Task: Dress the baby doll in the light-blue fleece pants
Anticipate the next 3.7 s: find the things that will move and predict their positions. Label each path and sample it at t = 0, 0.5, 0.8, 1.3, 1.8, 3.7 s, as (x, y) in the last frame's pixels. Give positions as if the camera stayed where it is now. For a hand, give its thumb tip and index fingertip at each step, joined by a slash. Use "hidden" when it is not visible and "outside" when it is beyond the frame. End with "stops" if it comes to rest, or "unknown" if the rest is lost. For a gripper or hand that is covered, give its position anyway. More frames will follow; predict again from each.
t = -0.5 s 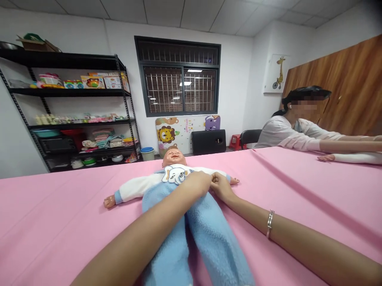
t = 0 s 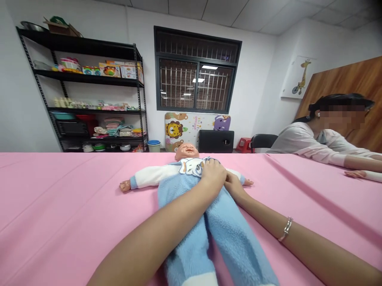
left hand: (221, 171)/(220, 171) (222, 175)/(220, 174) (220, 171)/(216, 164) (218, 165)/(216, 162) (217, 160)/(219, 149) (217, 176)/(220, 173)
right hand: (217, 180)/(217, 178) (222, 177)/(225, 178) (225, 172)/(229, 171) (235, 180)/(241, 172) (225, 145)/(233, 134) (209, 160)/(212, 160)

